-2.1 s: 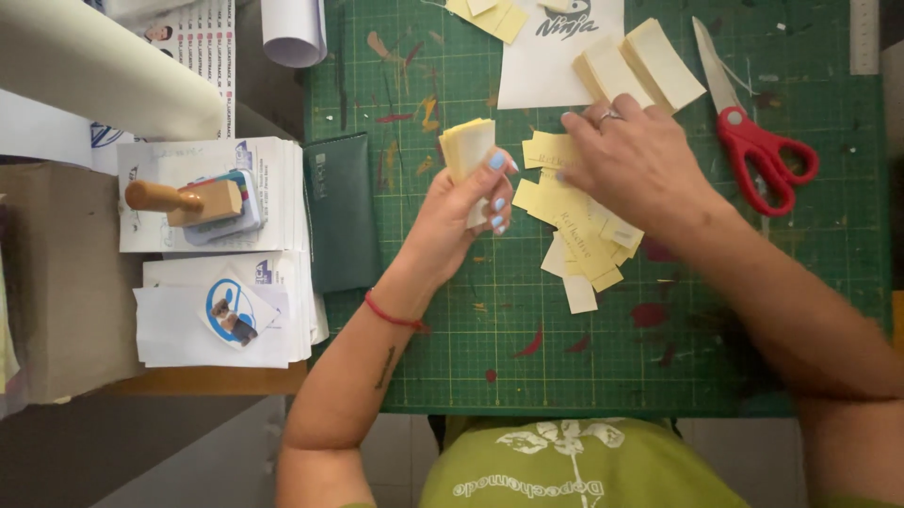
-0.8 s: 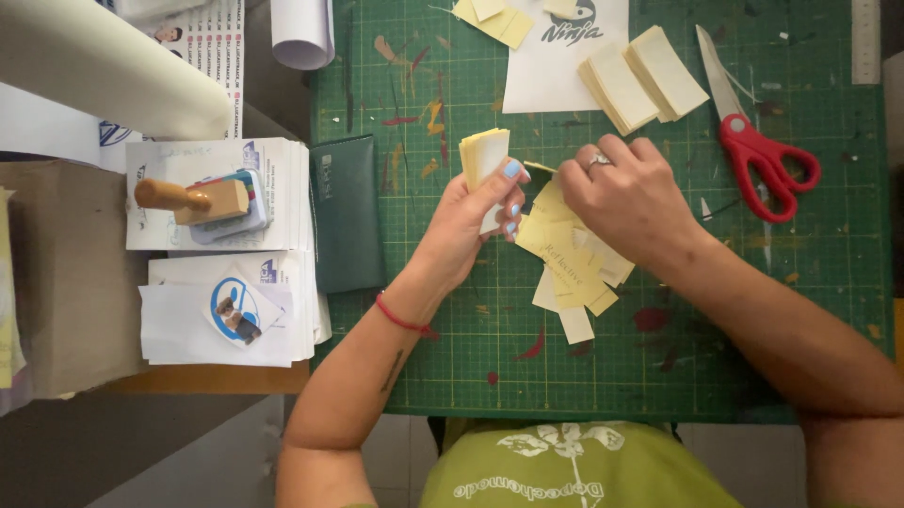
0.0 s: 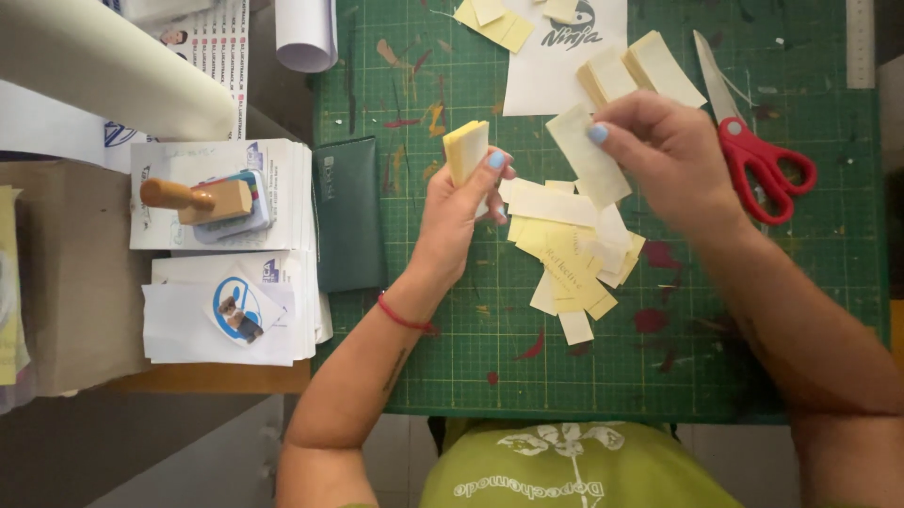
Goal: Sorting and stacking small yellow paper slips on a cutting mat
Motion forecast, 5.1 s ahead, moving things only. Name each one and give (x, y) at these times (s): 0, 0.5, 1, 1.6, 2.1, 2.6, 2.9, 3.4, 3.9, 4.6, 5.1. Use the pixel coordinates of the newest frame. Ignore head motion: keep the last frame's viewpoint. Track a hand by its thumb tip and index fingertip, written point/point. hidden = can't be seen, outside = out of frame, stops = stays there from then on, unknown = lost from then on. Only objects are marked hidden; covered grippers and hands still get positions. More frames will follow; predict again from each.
stack of yellow paper slips: (468, 159) (482, 174) (476, 173) (508, 184) (512, 214) (488, 176) (483, 173) (476, 171) (507, 193) (512, 202) (525, 209)
pale yellow paper slip: (589, 157) (530, 169) (517, 165) hidden hidden hidden hidden hidden hidden hidden hidden
pale yellow paper slip: (549, 203) (549, 203) (549, 203) (549, 203) (556, 203) (561, 203) (560, 203) (582, 175) (535, 229) (529, 216) hidden
left hand: (497, 157)/(508, 164) (474, 152)/(526, 183) (491, 155)/(512, 164) (535, 189)/(538, 197) (546, 231)/(547, 244) (524, 181)/(540, 176) (518, 173)/(533, 168) (508, 167)/(522, 175) (527, 179)/(560, 209) (512, 169)/(561, 220) (559, 222)/(557, 224)
right hand: (598, 132)/(592, 127) (527, 144)/(526, 148) (533, 131)/(531, 135) (523, 175)/(523, 121) (518, 213)/(519, 210) (583, 226)/(580, 180) (589, 225)/(579, 174) (621, 175)/(610, 167) (550, 195)/(558, 191) (555, 189)/(563, 179) (566, 155)/(494, 170)

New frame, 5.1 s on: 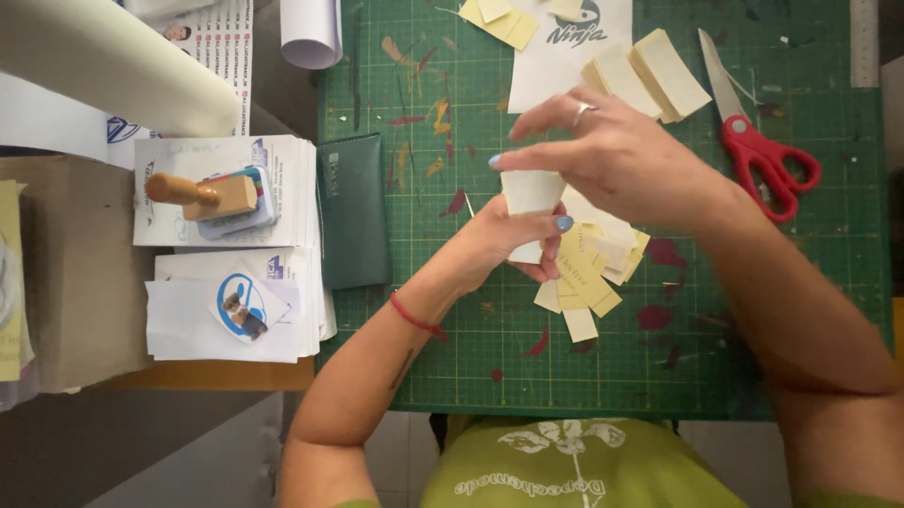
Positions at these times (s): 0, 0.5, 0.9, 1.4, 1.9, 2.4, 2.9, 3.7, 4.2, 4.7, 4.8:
stack of yellow paper slips: (533, 207) (530, 204) (531, 192) (529, 191) (539, 205) (474, 162) (482, 167) (473, 163) (479, 167) stops
pale yellow paper slip: hidden hidden hidden hidden hidden (548, 200) (579, 138) (508, 175) hidden hidden hidden
pale yellow paper slip: hidden hidden hidden hidden hidden hidden (551, 209) (504, 243) (501, 241) (548, 222) (547, 212)
left hand: (567, 221)/(564, 223) (563, 207)/(553, 227) (558, 205)/(550, 218) (555, 198)/(556, 209) (565, 219)/(577, 224) (507, 158)/(521, 144) (511, 160)/(524, 162) (472, 156)/(519, 160) (501, 153)/(510, 159) (503, 155)/(513, 165) (508, 154)/(518, 168)
right hand: (575, 153)/(503, 168) (568, 170)/(524, 160) (529, 194)/(542, 121) (535, 183)/(517, 132) (562, 177)/(526, 176) (565, 222)/(564, 174) (584, 158)/(586, 173) (521, 180)/(533, 207) (518, 243)/(521, 236) (569, 223)/(571, 231) (565, 216)/(568, 222)

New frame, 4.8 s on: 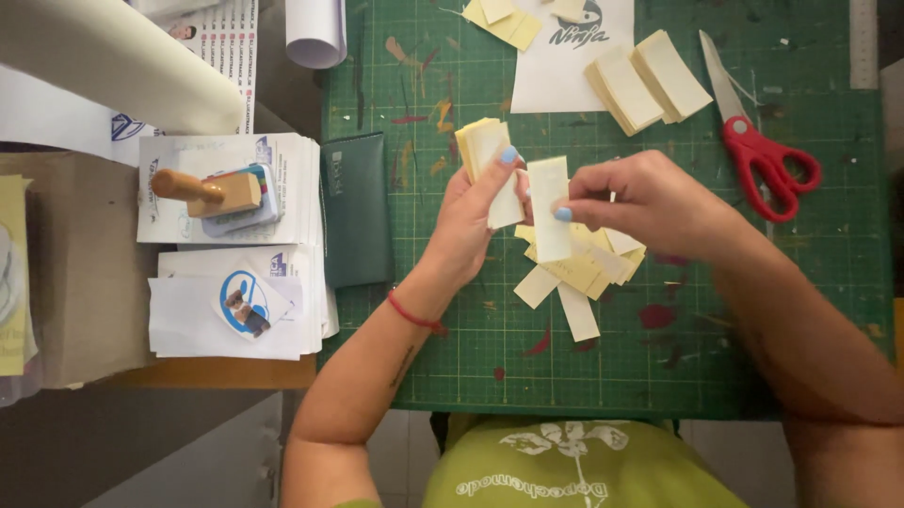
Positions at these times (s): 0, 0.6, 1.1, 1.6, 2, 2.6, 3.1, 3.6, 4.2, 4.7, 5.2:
stack of yellow paper slips: (489, 167) (515, 178) (527, 211) (464, 151) (467, 154) (470, 158) (502, 173) (537, 208) (515, 179) (528, 186) (526, 181)
pale yellow paper slip: (550, 189) (550, 189) (550, 189) (550, 189) (548, 185) (574, 143) (519, 185) hidden hidden hidden hidden
pale yellow paper slip: (612, 207) (612, 207) (612, 207) (612, 207) (612, 207) (612, 207) (612, 207) (612, 207) (612, 207) (636, 211) (663, 194)
left hand: (511, 152)/(521, 167) (533, 167)/(551, 188) (551, 220)/(550, 252) (497, 152)/(507, 170) (508, 155)/(505, 154) (485, 139)/(511, 161) (497, 147)/(547, 179) (565, 228)/(581, 236) (550, 187)/(561, 195) (558, 190)/(571, 201) (558, 197)/(567, 168)
right hand: (567, 214)/(571, 219) (537, 195)/(565, 162) (523, 213)/(567, 197) (538, 142)/(547, 140) (543, 200)/(563, 168) (579, 147)/(586, 141) (531, 172)/(547, 176) (542, 198)/(550, 198) (635, 212)/(611, 155) (633, 193)/(627, 176) (623, 172)/(597, 178)

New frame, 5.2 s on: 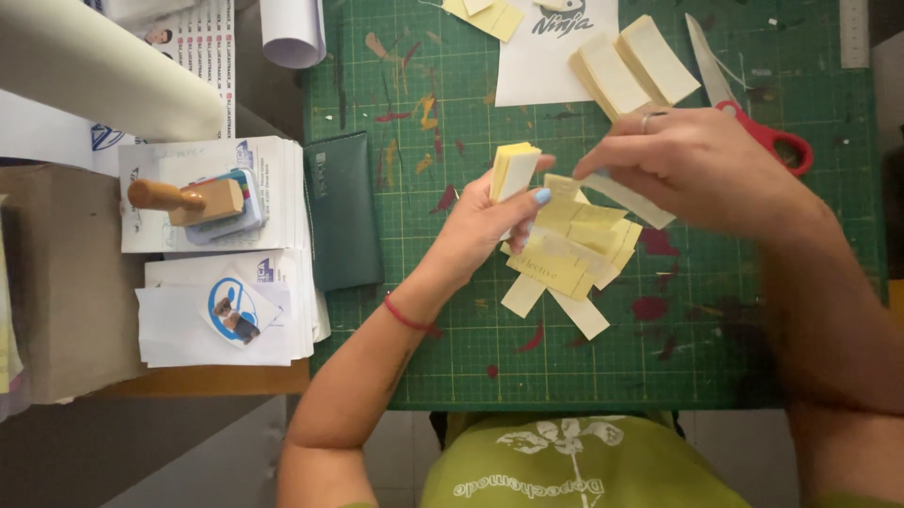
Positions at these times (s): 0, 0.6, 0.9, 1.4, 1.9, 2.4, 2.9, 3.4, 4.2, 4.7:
stack of yellow paper slips: (511, 178) (492, 174) (490, 180) (519, 192) (529, 214) (458, 154) (470, 160) (475, 161) (524, 200) (495, 181)
pale yellow paper slip: (629, 199) (545, 183) (511, 188) hidden hidden hidden hidden hidden hidden hidden
pale yellow paper slip: hidden hidden hidden hidden (533, 172) (533, 172) (536, 172) (565, 136) hidden hidden
left hand: (544, 193)/(553, 162) (507, 164)/(531, 174) (497, 161)/(545, 202) (551, 196)/(549, 211) (553, 243)/(546, 249) (489, 152)/(498, 155) (500, 160)/(508, 162) (502, 155)/(515, 163) (551, 217)/(554, 230) (516, 205)/(528, 209)
right hand: (608, 166)/(583, 173) (552, 157)/(526, 137) (531, 155)/(514, 140) (537, 146)/(530, 115) (535, 187)/(555, 210) (549, 168)/(543, 121) (539, 184)/(537, 144) (600, 85)/(589, 84) (522, 204)/(533, 167) (541, 164)/(551, 180)

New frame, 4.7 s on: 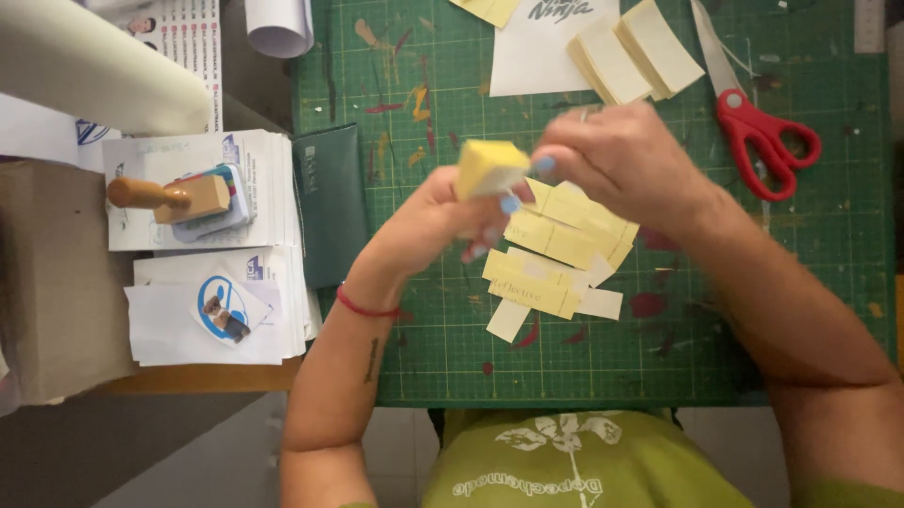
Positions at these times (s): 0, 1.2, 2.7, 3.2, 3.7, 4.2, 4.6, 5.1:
stack of yellow paper slips: (490, 175) (467, 147) (503, 173) (463, 152) (464, 155) (476, 160) (476, 159) (486, 165)
pale yellow paper slip: hidden hidden (559, 239) (540, 217) (545, 205) (551, 210) (547, 203) (555, 200)
left hand: (512, 201)/(524, 205) (499, 149)/(506, 153) (522, 204)/(537, 196) (501, 151)/(507, 147) (503, 153)/(509, 150) (512, 160)/(516, 156) (511, 157)/(517, 154) (516, 170)/(513, 168)
right hand: (538, 158)/(549, 174) (557, 147)/(551, 149) (557, 128)/(518, 132) (561, 225)/(575, 212) (571, 215)/(584, 225) (562, 221)/(569, 196) (566, 216)/(568, 196) (578, 213)/(571, 188)

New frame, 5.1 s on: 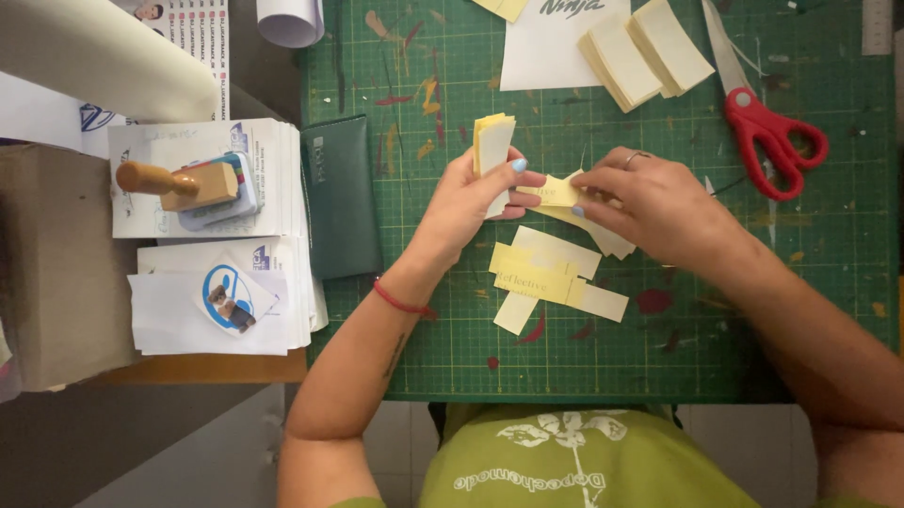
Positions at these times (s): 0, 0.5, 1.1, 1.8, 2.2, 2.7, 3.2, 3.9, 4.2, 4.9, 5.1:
stack of yellow paper slips: (493, 158) (494, 158) (487, 150) (459, 130) (467, 143) (497, 155) (524, 194) (485, 153) (481, 148) (488, 148) (491, 147)
pale yellow paper slip: (562, 193) (566, 186) (588, 164) (604, 120) (512, 159) (504, 160) hidden hidden hidden hidden hidden
pale yellow paper slip: hidden hidden hidden (560, 183) (560, 183) hidden hidden (561, 176) (560, 169) (506, 157) (502, 156)
left hand: (524, 163)/(520, 161) (526, 162)/(523, 158) (520, 154)/(521, 149) (497, 135)/(494, 138) (489, 119)/(508, 141) (520, 148)/(535, 170) (556, 222)/(545, 229) (521, 159)/(527, 151) (520, 153)/(523, 146) (520, 145)/(528, 153) (513, 140)/(530, 151)
right hand: (583, 206)/(577, 182) (587, 190)/(582, 179) (601, 159)/(597, 156) (621, 111)/(622, 110) (515, 163)/(515, 148) (519, 158)/(536, 123) (517, 189)/(518, 190) (567, 195)/(589, 133) (578, 188)/(571, 138) (521, 160)/(520, 206) (526, 171)/(553, 202)

